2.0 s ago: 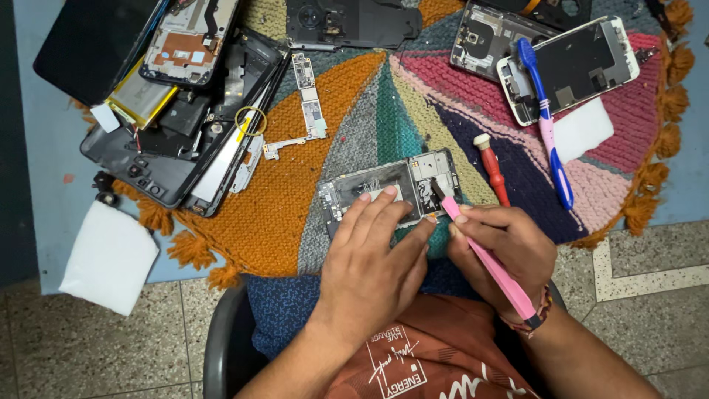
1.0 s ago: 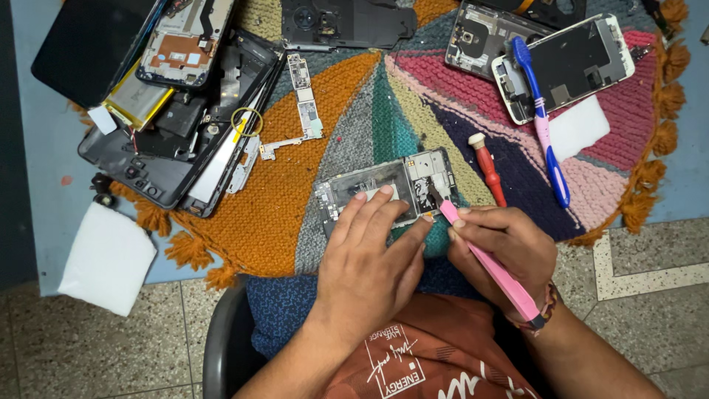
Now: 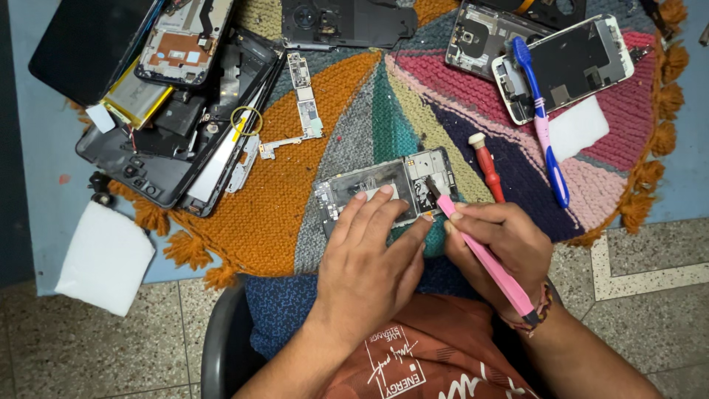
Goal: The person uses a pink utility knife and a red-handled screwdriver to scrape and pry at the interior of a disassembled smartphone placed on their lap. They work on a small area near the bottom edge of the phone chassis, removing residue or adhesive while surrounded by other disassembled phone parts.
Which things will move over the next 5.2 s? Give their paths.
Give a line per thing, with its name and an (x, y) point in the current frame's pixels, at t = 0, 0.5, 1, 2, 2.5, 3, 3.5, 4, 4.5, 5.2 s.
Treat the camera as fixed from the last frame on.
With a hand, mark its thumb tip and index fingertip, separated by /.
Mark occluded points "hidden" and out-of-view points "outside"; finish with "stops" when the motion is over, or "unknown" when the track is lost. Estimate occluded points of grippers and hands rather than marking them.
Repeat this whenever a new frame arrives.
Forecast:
pink utility knife: (487, 259) (483, 262) (481, 260) (477, 260) (494, 272) (498, 272) (494, 274) (499, 276) (499, 274) (498, 266)
right hand: (446, 227)/(459, 217) (444, 225)/(456, 219) (445, 227)/(457, 219) (441, 230)/(450, 221) (448, 243)/(461, 236) (450, 247)/(463, 237) (451, 242)/(464, 239) (453, 245)/(467, 239) (453, 247)/(466, 238) (454, 235)/(466, 226)

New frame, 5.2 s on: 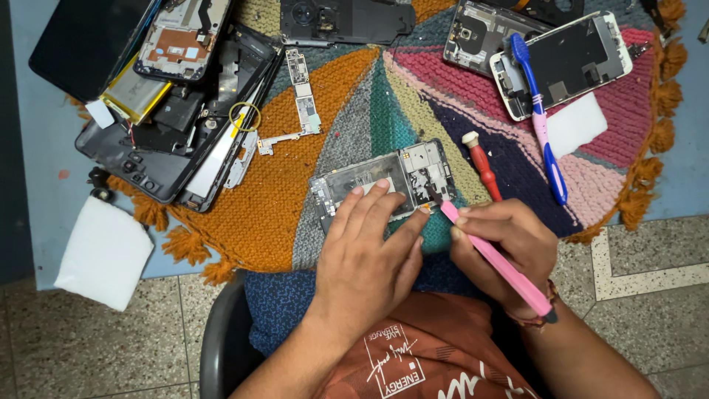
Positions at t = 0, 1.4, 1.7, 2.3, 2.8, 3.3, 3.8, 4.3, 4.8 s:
pink utility knife: (497, 262) (519, 245) (517, 244) (515, 242) (518, 239) (523, 233) (534, 228) (528, 227) (525, 230)
left hand: (418, 245)/(424, 212) (415, 251)/(425, 227) stops
right hand: (453, 231)/(465, 221) (462, 242)/(474, 220) (456, 239)/(466, 219) (461, 234)/(470, 217) (464, 230)/(471, 214) (468, 230)/(469, 215) (474, 228)/(476, 214) (468, 231)/(470, 215) (466, 233)/(468, 214)

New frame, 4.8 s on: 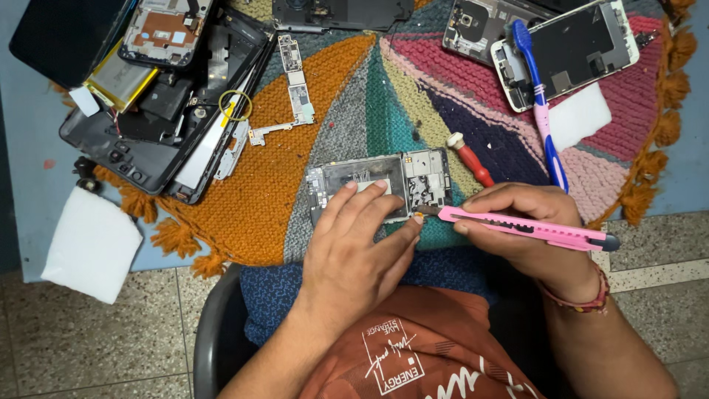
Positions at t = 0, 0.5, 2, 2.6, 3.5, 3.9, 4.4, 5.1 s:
right hand: (464, 230)/(467, 210) (466, 225)/(470, 210) (460, 222)/(465, 206) (458, 222)/(463, 206) (462, 215)/(469, 203) (463, 221)/(467, 208) (461, 216)/(469, 203) (461, 211)/(467, 192)

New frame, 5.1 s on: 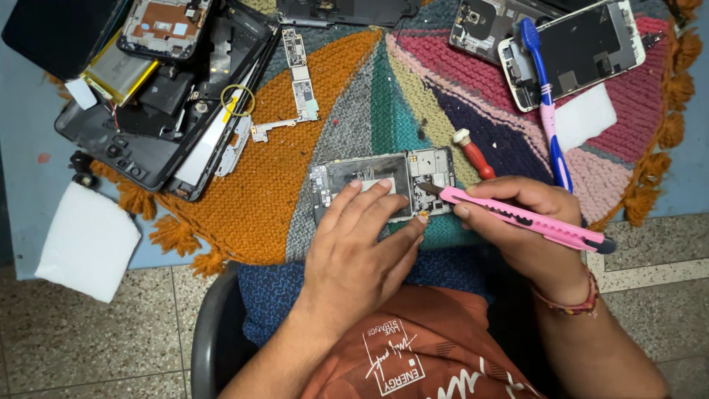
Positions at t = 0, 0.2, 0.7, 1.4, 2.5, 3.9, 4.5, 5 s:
pink utility knife: (524, 218) (523, 218) (528, 218) (529, 221) (529, 222) (498, 270) (496, 271) (493, 276)
right hand: (465, 210)/(472, 192) (460, 214)/(465, 196) (462, 211)/(469, 197) (463, 216)/(469, 202) (469, 208)/(476, 196) (455, 241)/(463, 230) (453, 242)/(458, 230) (448, 242)/(459, 232)

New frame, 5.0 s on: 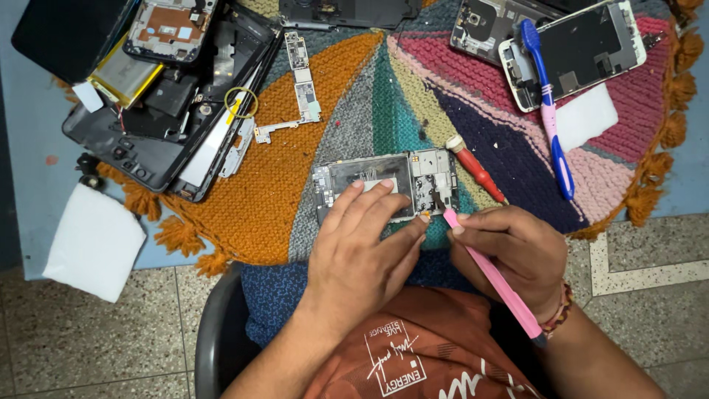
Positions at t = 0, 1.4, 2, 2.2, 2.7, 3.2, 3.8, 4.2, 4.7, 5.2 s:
pink utility knife: (494, 276) (493, 270) (492, 273) (494, 269) (493, 268) (496, 274) (499, 272) (502, 272) (496, 267) (490, 262)

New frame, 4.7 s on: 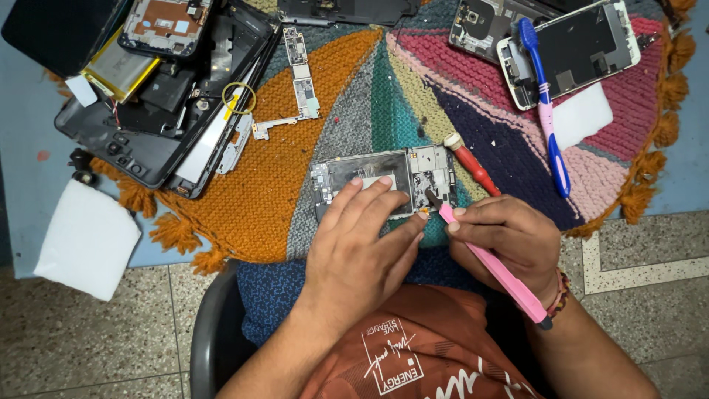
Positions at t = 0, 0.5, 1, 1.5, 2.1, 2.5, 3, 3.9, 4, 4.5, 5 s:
pink utility knife: (494, 265) (488, 260) (472, 263) (474, 260) (479, 261) (472, 260) (477, 264) (479, 260) (478, 258) (482, 260) (499, 245)
right hand: (447, 238)/(455, 228) (445, 231)/(452, 221) (438, 227)/(447, 217) (436, 227)/(443, 215) (438, 227)/(448, 215) (435, 223)/(443, 215) (437, 230)/(446, 221) (438, 228)/(447, 216) (438, 223)/(445, 212) (441, 228)/(448, 217) (446, 212)/(462, 202)

